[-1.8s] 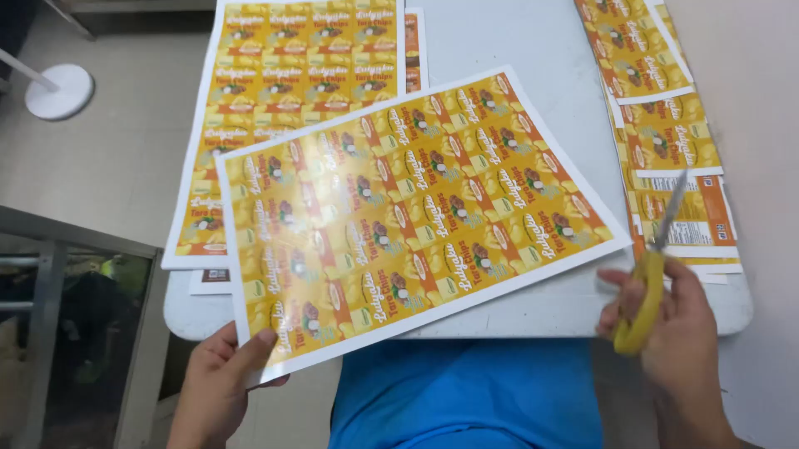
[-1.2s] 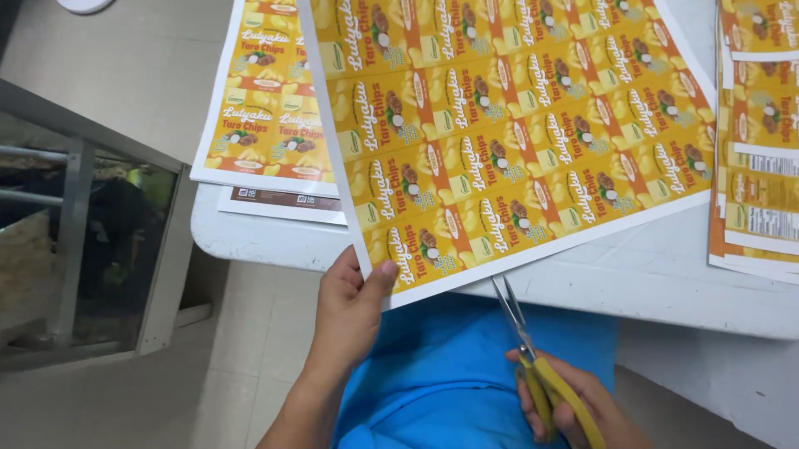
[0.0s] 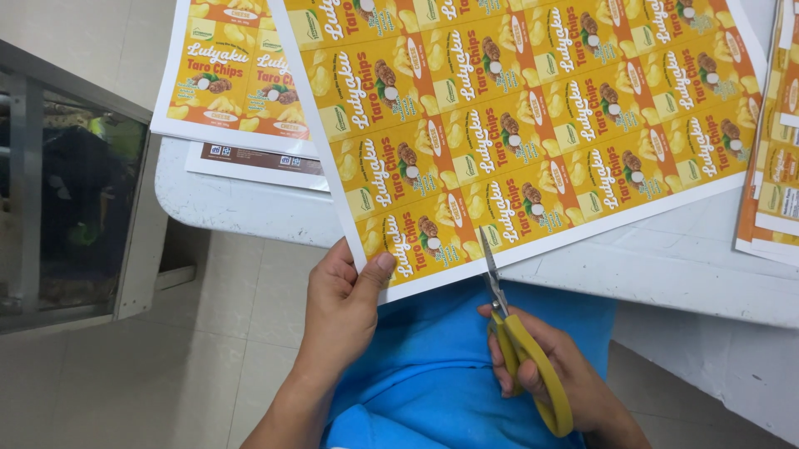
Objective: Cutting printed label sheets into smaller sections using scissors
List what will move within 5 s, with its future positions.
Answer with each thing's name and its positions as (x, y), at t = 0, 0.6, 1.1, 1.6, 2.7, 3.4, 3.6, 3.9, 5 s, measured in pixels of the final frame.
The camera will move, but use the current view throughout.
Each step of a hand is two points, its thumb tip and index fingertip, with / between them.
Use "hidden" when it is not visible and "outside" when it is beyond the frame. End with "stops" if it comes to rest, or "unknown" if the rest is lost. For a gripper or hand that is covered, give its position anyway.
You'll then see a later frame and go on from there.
yellow taro chips label sheet: (512, 106) (512, 106) (512, 105) (513, 105) (510, 109) (535, 117) (525, 115) (513, 113) (523, 95)
left hand: (391, 258)/(393, 233) (390, 259)/(390, 233) (389, 258)/(391, 233) (389, 258)/(389, 234) (391, 264)/(382, 233) (388, 261)/(372, 223) (386, 260)/(370, 223) (389, 260)/(371, 218) (382, 166)/(371, 137)
right hand: (525, 366)/(475, 313) (523, 368)/(473, 313) (520, 366)/(472, 313) (520, 367)/(471, 312) (512, 367)/(475, 316) (509, 368)/(473, 316) (503, 366)/(472, 316) (502, 367)/(473, 314) (504, 350)/(477, 306)

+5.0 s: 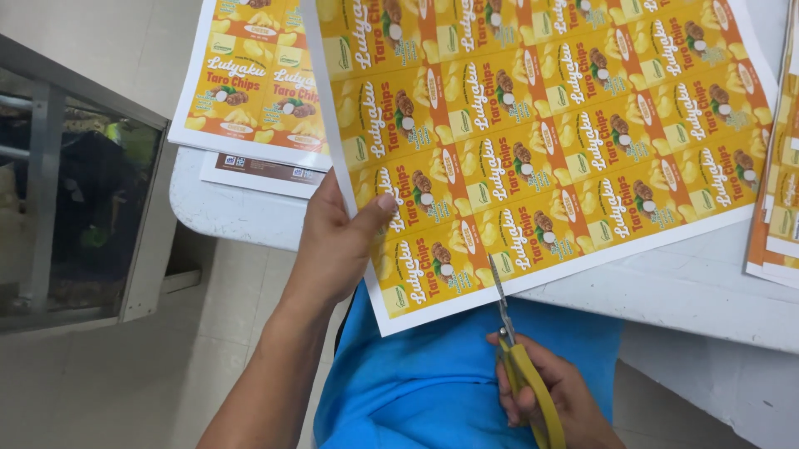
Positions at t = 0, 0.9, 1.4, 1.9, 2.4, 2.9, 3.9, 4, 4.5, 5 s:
yellow-handled scissors: (512, 345) (504, 338) (505, 336) (505, 323) (504, 325) (512, 327) (511, 301) (511, 301) (508, 290) (450, 316)
yellow taro chips label sheet: (531, 131) (522, 138) (523, 133) (527, 131) (528, 129) (532, 127) (539, 130) (537, 130) (539, 131) (503, 146)
left hand: (393, 196)/(384, 169) (386, 202)/(374, 173) (388, 203)/(379, 168) (388, 204)/(381, 169) (389, 203)/(382, 169) (388, 201)/(383, 167) (396, 205)/(394, 165) (394, 206)/(390, 167) (394, 204)/(391, 169) (341, 216)/(338, 173)
right hand: (516, 386)/(487, 338) (508, 379)/(480, 330) (504, 378)/(482, 331) (509, 363)/(477, 323) (501, 365)/(480, 320) (524, 374)/(506, 300) (510, 333)/(473, 274) (509, 331)/(470, 291) (508, 332)/(489, 272) (450, 363)/(443, 292)

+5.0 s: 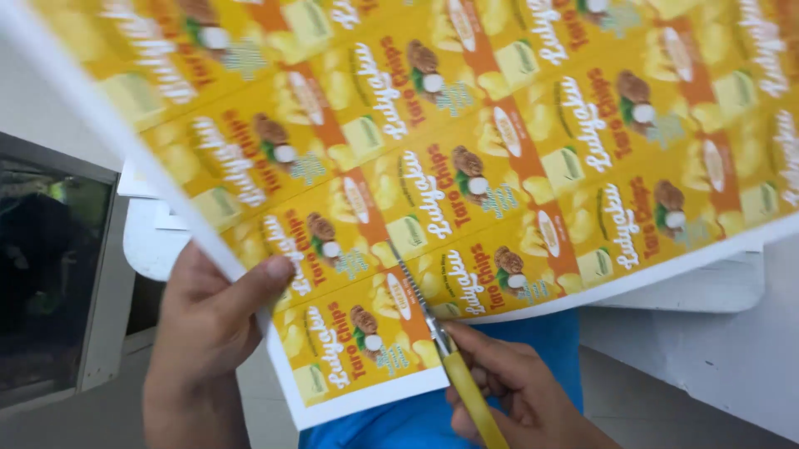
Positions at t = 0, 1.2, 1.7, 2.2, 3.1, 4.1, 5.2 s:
yellow taro chips label sheet: (481, 143) (460, 125) (463, 120) (463, 133) (445, 114) (465, 132) (462, 138)
left hand: (290, 265)/(285, 210) (259, 272)/(244, 233) (263, 267)/(244, 229) (258, 273)/(238, 237) (251, 259)/(246, 223) (271, 284)/(243, 231) (271, 287)/(242, 231)
right hand: (452, 419)/(440, 324) (455, 419)/(425, 345) (456, 411)/(427, 342) (454, 420)/(427, 373) (448, 392)/(415, 327) (445, 412)/(413, 351) (446, 400)/(432, 384)

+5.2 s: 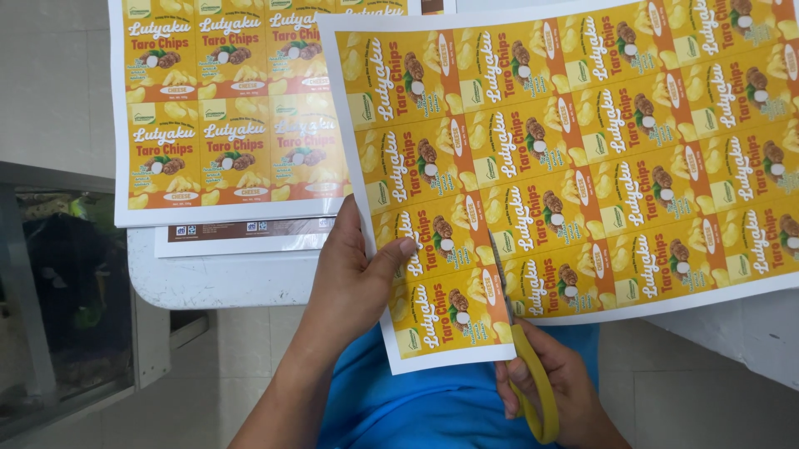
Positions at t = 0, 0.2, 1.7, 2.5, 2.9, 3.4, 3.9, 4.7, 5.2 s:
yellow-handled scissors: (516, 329) (519, 332) (528, 329) (529, 330) (518, 297) (518, 300) (509, 303) (499, 287) (504, 294)
yellow taro chips label sheet: (581, 168) (582, 168) (583, 181) (581, 179) (583, 186) (580, 187) (576, 194) (570, 198) (581, 204)
left hand: (413, 241)/(396, 200) (414, 240)/(398, 201) (417, 258)/(403, 210) (418, 256)/(403, 205) (422, 263)/(409, 212) (422, 265)/(408, 213) (418, 271)/(402, 220) (411, 272)/(396, 224) (421, 277)/(408, 225)
right hand: (508, 363)/(491, 356) (513, 365)/(487, 331) (522, 358)/(491, 318) (552, 359)/(492, 320) (524, 327)/(483, 290) (515, 346)/(485, 297) (492, 352)/(475, 310) (480, 337)/(463, 284) (495, 339)/(473, 288)

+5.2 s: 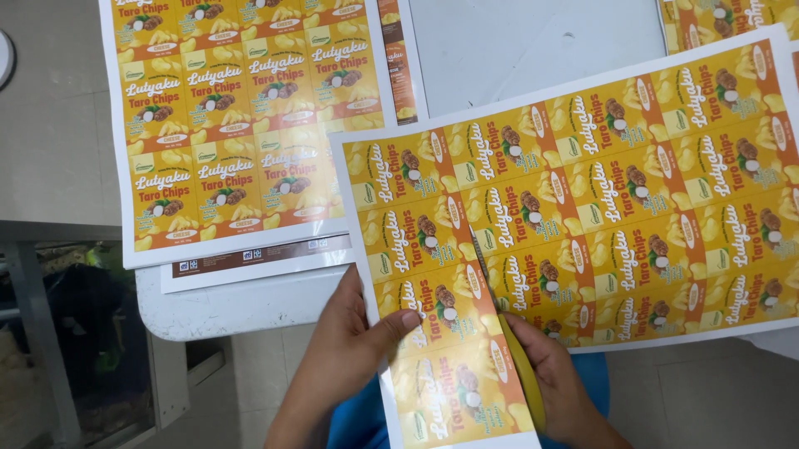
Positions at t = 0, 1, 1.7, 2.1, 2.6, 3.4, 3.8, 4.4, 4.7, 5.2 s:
yellow taro chips label sheet: (571, 233) (585, 265) (585, 264) (588, 277) (586, 279) (590, 275) (589, 275) (594, 273) stops
left hand: (416, 316)/(402, 263) (416, 275)/(402, 240) (417, 275)/(403, 240) (424, 302)/(413, 261) (425, 300)/(413, 261) (429, 316)/(415, 268) (427, 320)/(414, 274) (429, 325)/(415, 277) (427, 334)/(414, 284) (428, 333)/(415, 285)
right hand: (497, 374)/(474, 319) (506, 371)/(478, 333) (503, 384)/(479, 327) (512, 358)/(483, 333) (496, 389)/(481, 325) (500, 374)/(484, 325) (496, 375)/(479, 323) (498, 366)/(483, 316) (491, 372)/(481, 312) (499, 380)/(482, 313)

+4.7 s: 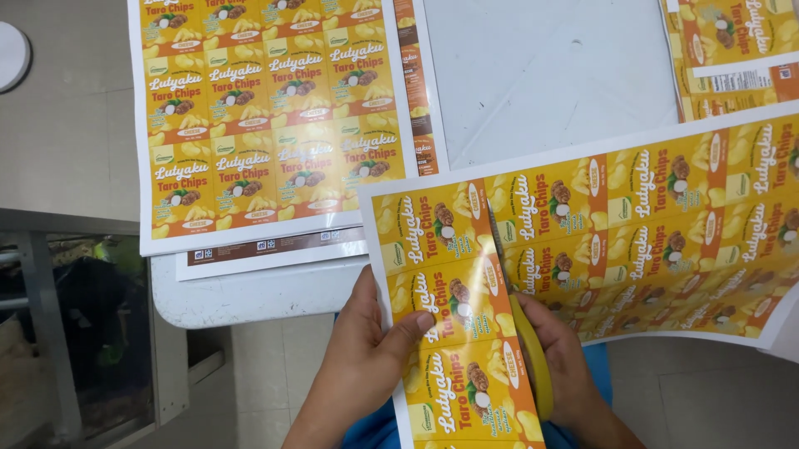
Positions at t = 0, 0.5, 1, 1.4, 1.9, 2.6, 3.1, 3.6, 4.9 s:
yellow-handled scissors: (516, 304) (516, 308) (513, 288) (504, 265) (488, 236) (550, 194) (587, 194) (652, 209) (561, 399)
yellow taro chips label sheet: (593, 264) (595, 265) (596, 262) (593, 259) (644, 238) (644, 238) (644, 238) (644, 238) (517, 164)
yellow taro chips label strip: hidden hidden hidden hidden (400, 316) (388, 308) (412, 198) outside outside
left hand: (430, 316)/(417, 269) (431, 314)/(418, 270) (429, 319)/(417, 269) (426, 318)/(413, 272) (382, 296)/(366, 250) (358, 269)/(334, 225) (364, 142)/(348, 129) outside (391, 234)/(398, 225)
right hand: (492, 354)/(482, 299) (500, 359)/(483, 299) (487, 343)/(479, 286) (498, 298)/(473, 268) (495, 266)/(469, 245) (583, 208)/(520, 202) (622, 206)/(548, 196) (696, 239)/(611, 203) (553, 421)/(529, 397)

